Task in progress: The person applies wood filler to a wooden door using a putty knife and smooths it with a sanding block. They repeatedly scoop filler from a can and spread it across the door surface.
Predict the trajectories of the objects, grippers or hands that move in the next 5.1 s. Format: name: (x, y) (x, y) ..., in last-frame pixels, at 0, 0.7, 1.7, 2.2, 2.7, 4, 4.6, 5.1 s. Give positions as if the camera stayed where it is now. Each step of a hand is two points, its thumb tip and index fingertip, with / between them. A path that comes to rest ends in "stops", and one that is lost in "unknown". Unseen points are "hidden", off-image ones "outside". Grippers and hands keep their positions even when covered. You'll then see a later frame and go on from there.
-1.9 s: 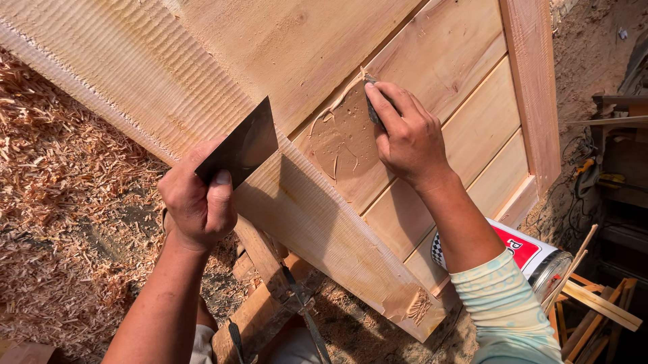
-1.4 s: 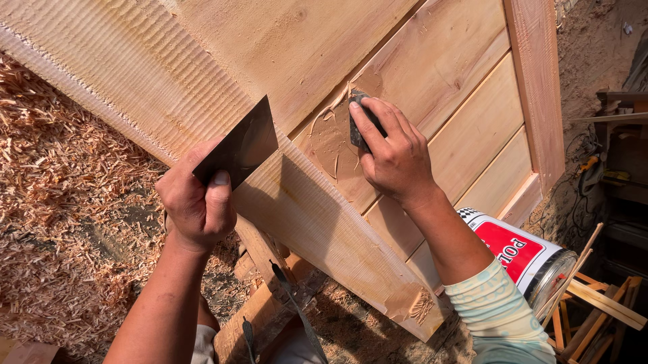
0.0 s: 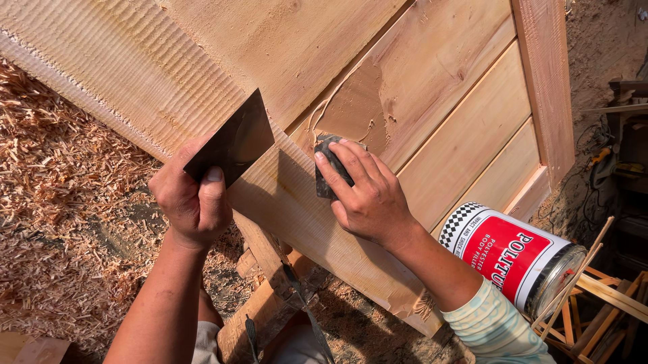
large dark metal putty plate: (233, 144) (251, 154) (335, 162) (345, 158) (287, 47) (220, 81) (219, 79) (218, 74)
small grey metal putty scraper: (331, 167) (377, 164) (438, 201) (431, 173) (400, 164) (351, 146) (358, 155) (371, 173)
left hand: (212, 166)/(214, 135) (227, 164)/(240, 159) (309, 155)/(325, 142) (324, 140)/(339, 132) (258, 40)/(269, 43) (197, 110)/(197, 77) (195, 105)/(197, 77) (193, 100)/(197, 74)
right hand: (342, 196)/(319, 155) (392, 180)/(378, 150) (453, 204)/(453, 187) (434, 178)/(433, 164) (427, 175)/(406, 167) (359, 169)/(342, 161) (363, 178)/(347, 171) (378, 196)/(359, 186)

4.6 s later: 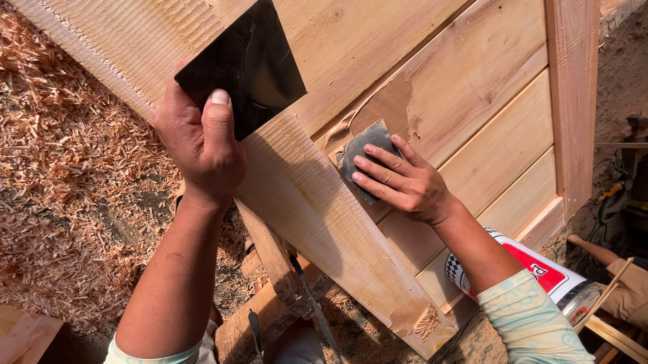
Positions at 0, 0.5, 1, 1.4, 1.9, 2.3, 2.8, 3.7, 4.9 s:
small grey metal putty scraper: (370, 160) (381, 179) (395, 191) (376, 140) (364, 135) (367, 134) (372, 136) (387, 165) (395, 133)
left hand: (217, 94)/(222, 67) (216, 89)/(223, 65) (214, 89)/(219, 63) (222, 92)/(226, 60) (218, 101)/(221, 68) (221, 98)/(222, 64) (220, 98)/(223, 65) (216, 87)/(220, 54) (224, 82)/(230, 48)
right hand: (372, 184)/(357, 175) (386, 203)/(367, 191) (406, 212)/(389, 199) (386, 164)/(370, 154) (375, 162)/(358, 149) (379, 161)/(359, 150) (384, 161)/(363, 152) (395, 191)/(376, 180) (401, 155)/(387, 142)

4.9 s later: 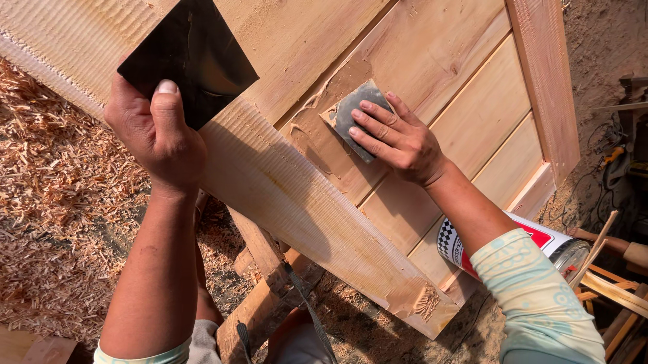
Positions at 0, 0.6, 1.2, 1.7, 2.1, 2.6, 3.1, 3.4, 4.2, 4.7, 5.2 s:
large dark metal putty plate: (189, 61) (196, 68) (195, 67) (195, 65) (201, 68) (200, 71) (202, 70) (201, 67) (202, 70) (205, 67) (205, 63)
small grey metal putty scraper: (360, 119) (366, 153) (374, 172) (380, 184) (373, 93) (355, 109) (335, 142) (329, 154) (365, 173) (374, 127) (356, 143)
left hand: (163, 84)/(166, 50) (169, 91)/(170, 51) (171, 92)/(176, 63) (170, 90)/(173, 62) (178, 93)/(181, 65) (177, 98)/(178, 64) (181, 94)/(182, 61) (178, 90)/(185, 63) (179, 90)/(187, 63) (181, 90)/(184, 62) (180, 88)/(183, 57)
right hand: (370, 140)/(354, 129) (372, 174)/(357, 164) (379, 194)/(364, 183) (389, 203)/(373, 188) (392, 112)/(375, 89) (372, 129)/(348, 105) (340, 165)/(323, 143) (335, 175)/(319, 158) (373, 197)/(357, 183) (388, 148)/(374, 130) (366, 163)/(352, 149)

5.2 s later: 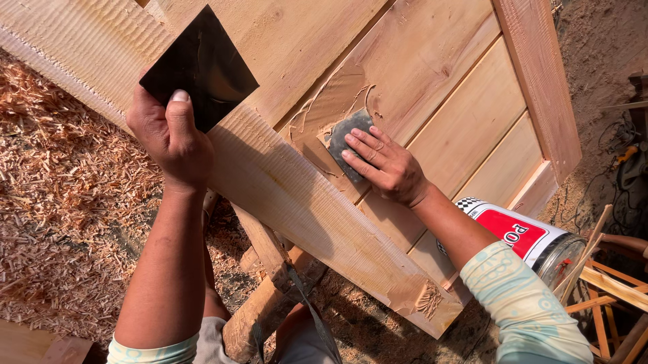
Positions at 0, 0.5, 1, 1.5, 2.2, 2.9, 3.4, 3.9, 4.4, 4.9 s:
large dark metal putty plate: (200, 71) (198, 73) (262, 133) (368, 193) (334, 188) (320, 221) (312, 212) (453, 315) (451, 302) (356, 251)
small grey metal putty scraper: (351, 144) (360, 168) (426, 181) (436, 252) (374, 254) (373, 238) (416, 281) outside (453, 357) (391, 260)
left hand: (178, 94)/(181, 67) (175, 95)/(178, 67) (241, 145)/(245, 138) (345, 187)/(349, 192) (306, 181)/(312, 177) (307, 207)/(315, 206) (304, 201)/(302, 189) (437, 302)/(452, 295) (437, 288)/(450, 282) (339, 238)/(342, 237)
right hand: (362, 163)/(347, 150) (367, 190)/(353, 176) (429, 196)/(428, 177) (433, 269)/(443, 250) (385, 265)/(381, 248) (377, 244)/(379, 233) (422, 289)/(424, 274) outside (454, 356)/(468, 352) (397, 265)/(391, 252)

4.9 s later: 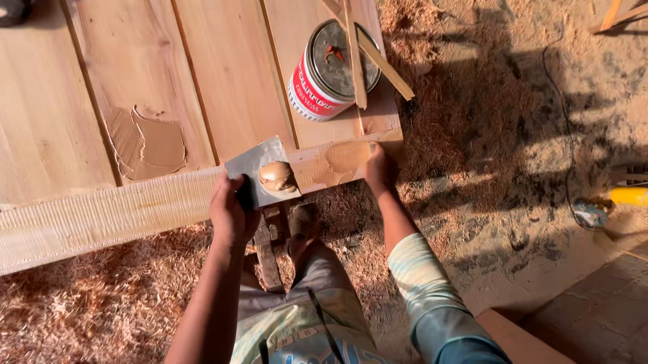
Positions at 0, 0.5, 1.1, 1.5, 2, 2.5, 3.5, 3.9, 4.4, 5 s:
large dark metal putty plate: (262, 174) (239, 188) (244, 174) (218, 170) (197, 160) (213, 161) (256, 159) (220, 163) (199, 194) (169, 175)
small grey metal putty scraper: (373, 149) (345, 144) (313, 154) (266, 148) (244, 166) (291, 147) (303, 176) (372, 158) (294, 169) (145, 174)
left hand: (234, 177)/(236, 175) (216, 194)/(220, 180) (222, 180)/(227, 166) (206, 181)/(206, 170) (186, 174)/(183, 162) (194, 174)/(193, 156) (235, 172)/(237, 159) (203, 178)/(205, 159) (184, 209)/(185, 191) (157, 185)/(153, 172)
right hand: (377, 149)/(370, 143) (349, 143)/(341, 135) (323, 161)/(311, 150) (279, 155)/(270, 146) (247, 172)/(241, 154) (302, 159)/(297, 140) (310, 190)/(306, 169) (376, 162)/(376, 148) (298, 172)/(296, 160) (162, 173)/(142, 185)

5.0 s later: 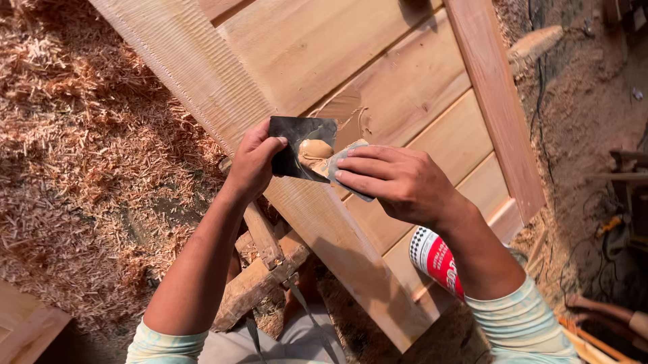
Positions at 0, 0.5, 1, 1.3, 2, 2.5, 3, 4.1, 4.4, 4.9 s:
large dark metal putty plate: (302, 149) (246, 125) (227, 119) stops
small grey metal putty scraper: (350, 170) (331, 159) (330, 129) (330, 128) (332, 130) (332, 138) (329, 128) (336, 160) (347, 170) (332, 125)
left hand: (284, 141)/(294, 131) (230, 130)/(234, 111) (206, 132)/(209, 110) (212, 134)/(215, 114) stops
right hand: (360, 184)/(340, 173) (345, 173)/(325, 165) (336, 147)/(320, 135) (333, 146)/(318, 136) (333, 148)/(319, 138) (334, 158)/(321, 147) (329, 144)/(316, 134) (335, 179)/(323, 170) (352, 190)/(337, 178) (338, 144)/(324, 134)

